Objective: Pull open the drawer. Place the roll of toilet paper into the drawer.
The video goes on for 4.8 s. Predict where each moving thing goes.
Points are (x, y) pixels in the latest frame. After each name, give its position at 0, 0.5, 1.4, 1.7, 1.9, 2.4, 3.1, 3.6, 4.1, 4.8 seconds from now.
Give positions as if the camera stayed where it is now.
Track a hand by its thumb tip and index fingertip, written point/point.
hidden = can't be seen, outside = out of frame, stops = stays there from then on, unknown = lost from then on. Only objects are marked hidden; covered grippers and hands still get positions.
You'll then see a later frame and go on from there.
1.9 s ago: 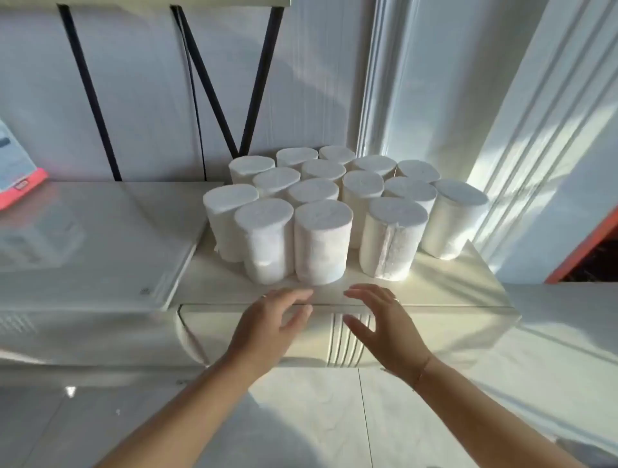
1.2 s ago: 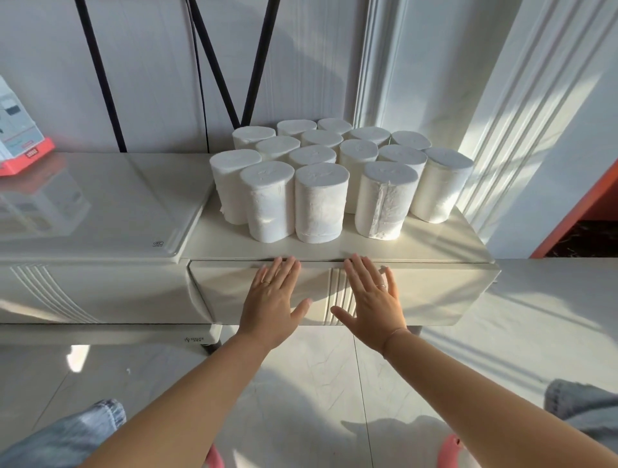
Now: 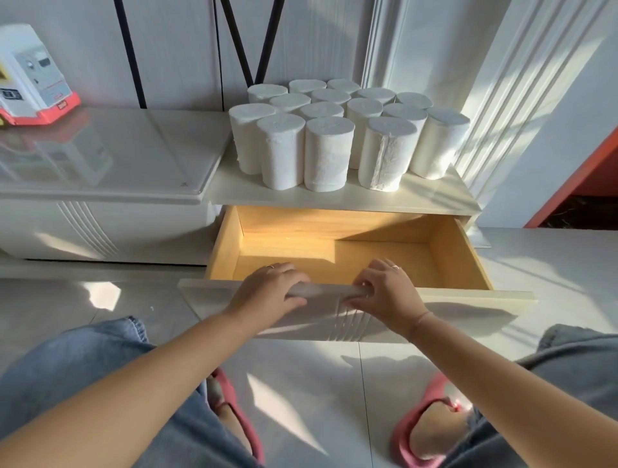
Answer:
wooden drawer with cream front: (348, 270) (345, 289) (331, 292) stops
white toilet paper roll: (327, 154) (327, 154) (325, 152) (281, 210) (279, 249) (277, 259) (251, 234) (252, 225) stops
white toilet paper roll: (282, 151) (282, 151) (282, 151) (282, 151) (282, 151) (282, 151) (282, 151) (281, 147) (295, 176) (298, 252)
left hand: (305, 295)/(309, 275) (307, 329)/(305, 316) (252, 240)/(232, 217) (244, 225)/(231, 208) (242, 224)/(231, 212) (246, 228)/(234, 213) (253, 234)/(244, 214) stops
right hand: (345, 302)/(356, 288) (343, 336)/(358, 325) (307, 158)/(349, 139) (271, 239)/(296, 186) (272, 274)/(292, 224) (285, 278)/(285, 225) (260, 249)/(260, 219) (261, 161)/(307, 133) (277, 194)/(311, 159) (289, 273)/(308, 232)

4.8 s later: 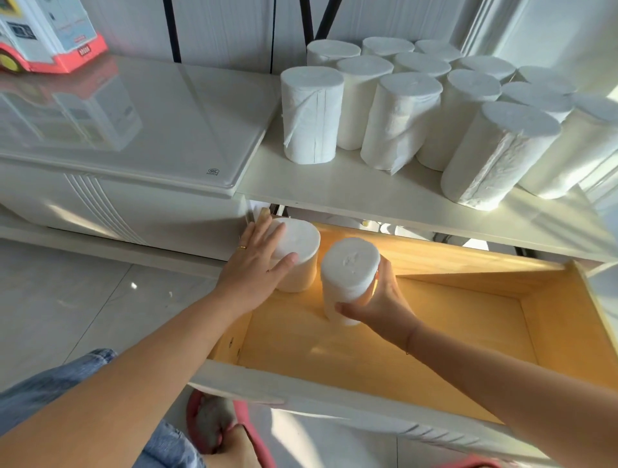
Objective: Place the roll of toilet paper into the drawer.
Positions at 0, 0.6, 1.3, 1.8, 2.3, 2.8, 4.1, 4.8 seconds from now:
white toilet paper roll: (349, 278) (302, 300) (289, 285) stops
white toilet paper roll: (399, 122) (399, 122) (399, 122) (396, 113) (379, 136) (358, 292) (261, 340) (271, 347)
white toilet paper roll: (311, 115) (311, 115) (311, 115) (311, 115) (311, 115) (311, 115) (311, 115) (303, 97)
left hand: (294, 251)/(283, 217) (291, 249)/(283, 218) (291, 251)/(282, 217) (292, 250)/(284, 215) (292, 250)/(283, 214) (292, 251)/(282, 218) (291, 250)/(283, 217) (315, 254)/(306, 220)
right hand: (334, 306)/(364, 251) (317, 291)/(321, 296) (393, 154)/(401, 148) (384, 122)/(427, 109) (364, 134)/(422, 98) (343, 311)/(376, 250) (280, 326)/(293, 334) (278, 102)/(348, 84)

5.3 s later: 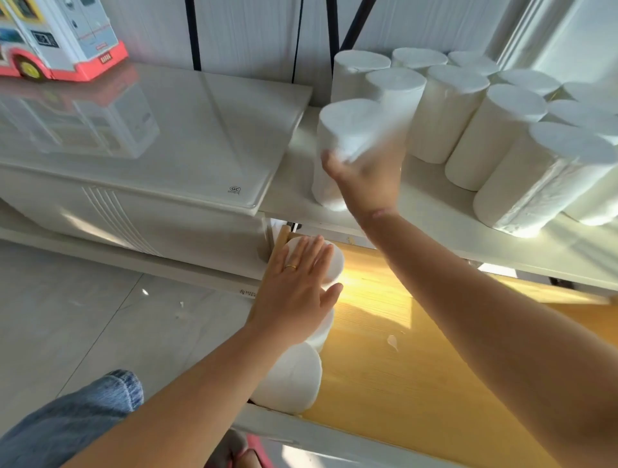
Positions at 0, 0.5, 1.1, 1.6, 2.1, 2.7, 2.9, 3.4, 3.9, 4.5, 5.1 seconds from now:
white toilet paper roll: (346, 147) (391, 315) (380, 316) (381, 293) (413, 289) stops
white toilet paper roll: (543, 178) (543, 178) (543, 178) (543, 178) (544, 172) (510, 172) (506, 172) (461, 309) (430, 334) (363, 335) (372, 340)
left hand: (339, 281)/(328, 241) (338, 277)/(328, 241) (337, 280)/(328, 240) (347, 283)/(337, 241) (368, 290)/(362, 244) (373, 290)/(363, 245) (370, 292)/(362, 246) (370, 291)/(361, 248) (370, 286)/(362, 246) stops
right hand: (324, 153)/(383, 123) (369, 329)/(405, 270) (389, 288)/(389, 297) (379, 279)/(378, 291) (517, 164)/(606, 159) (504, 184)/(555, 170) (485, 185)/(533, 160) (469, 354)/(448, 288) (455, 337)/(431, 327) (387, 317)/(387, 329) (457, 131)/(519, 122)

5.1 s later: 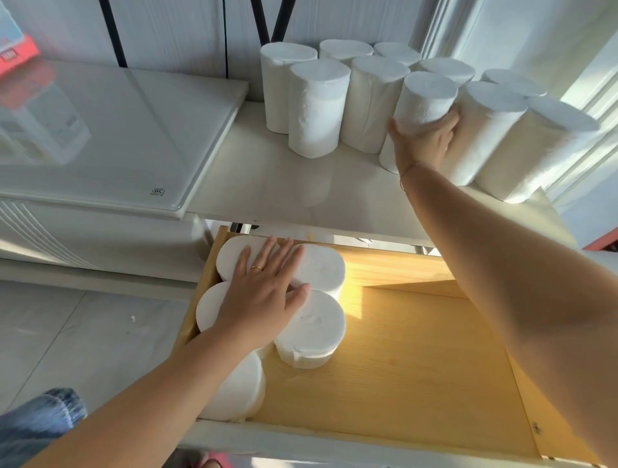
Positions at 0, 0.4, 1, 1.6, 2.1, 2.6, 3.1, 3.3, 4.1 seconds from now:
white toilet paper roll: (417, 114) (410, 129) (402, 333) (364, 401) (297, 388) stops
white toilet paper roll: (536, 150) (536, 150) (536, 150) (536, 150) (536, 150) (540, 148) (547, 183) (504, 231) (398, 298)
left hand: (306, 279)/(301, 238) (306, 280)/(301, 238) (313, 286)/(311, 245) (313, 286)/(311, 245) (321, 285)/(318, 245) (356, 296)/(347, 248) stops
right hand: (386, 119)/(443, 109) (396, 136)/(432, 122) (413, 358)/(390, 295) (378, 398)/(361, 377) (318, 365)/(322, 374) (523, 160)/(579, 157) (521, 192)/(565, 180) (493, 269)/(497, 205) (405, 292)/(399, 295)

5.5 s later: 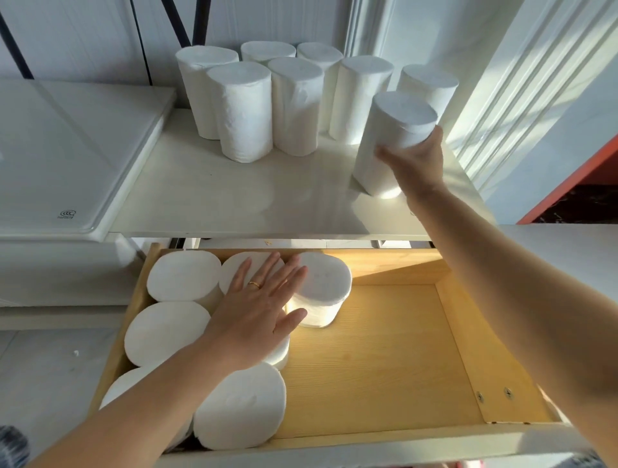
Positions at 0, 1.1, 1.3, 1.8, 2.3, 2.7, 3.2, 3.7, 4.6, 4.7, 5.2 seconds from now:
white toilet paper roll: (393, 142) (341, 355) (321, 338) (328, 336) stops
white toilet paper roll: (429, 89) (429, 89) (429, 89) (429, 89) (417, 106) (416, 106) (407, 109) (427, 267) (356, 401) (346, 403) (329, 397)
left hand: (300, 305)/(303, 260) (302, 308)/(303, 261) (299, 307)/(301, 260) (308, 316)/(306, 263) (313, 301)/(312, 255) (315, 301)/(313, 257) (313, 299)/(312, 255) (314, 307)/(312, 258) (312, 311)/(312, 262) (313, 309)/(312, 261) (311, 303)/(311, 259)
right hand: (378, 148)/(412, 128) (349, 352)/(339, 340) (326, 326)/(321, 328) (372, 239)/(376, 256) (404, 117)/(444, 111) (404, 108)/(436, 105) (392, 106)/(424, 98) (439, 297)/(405, 228) (367, 396)/(350, 379) (354, 400)/(338, 378) (344, 249)/(351, 258)

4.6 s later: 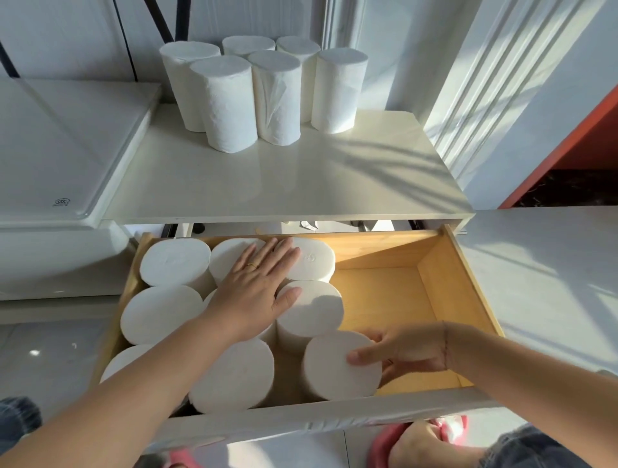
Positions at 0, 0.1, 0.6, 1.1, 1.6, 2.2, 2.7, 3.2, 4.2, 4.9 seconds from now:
white toilet paper roll: (340, 366) (331, 367) (315, 365) stops
white toilet paper roll: (277, 97) (277, 97) (277, 97) (276, 94) (293, 121) (378, 276) (365, 271) (368, 260) stops
white toilet paper roll: (338, 91) (338, 91) (338, 91) (338, 91) (338, 91) (338, 91) (338, 91) (338, 91) (351, 107) (427, 281)
left hand: (297, 284)/(296, 241) (298, 283)/(296, 240) (296, 278)/(296, 239) (297, 275)/(296, 234) (297, 277)/(297, 237) (296, 281)/(296, 238) (297, 281)/(298, 239) (350, 270)/(352, 230) (364, 264)/(368, 225) (348, 272)/(347, 232)
right hand: (349, 358)/(335, 347) (337, 361)/(323, 346) (324, 226)/(331, 236) (263, 107)/(298, 76) (283, 133)/(307, 100) (390, 311)/(368, 258) (369, 266)/(362, 272) (373, 194)/(392, 220) (333, 118)/(369, 96) (411, 302)/(424, 249)

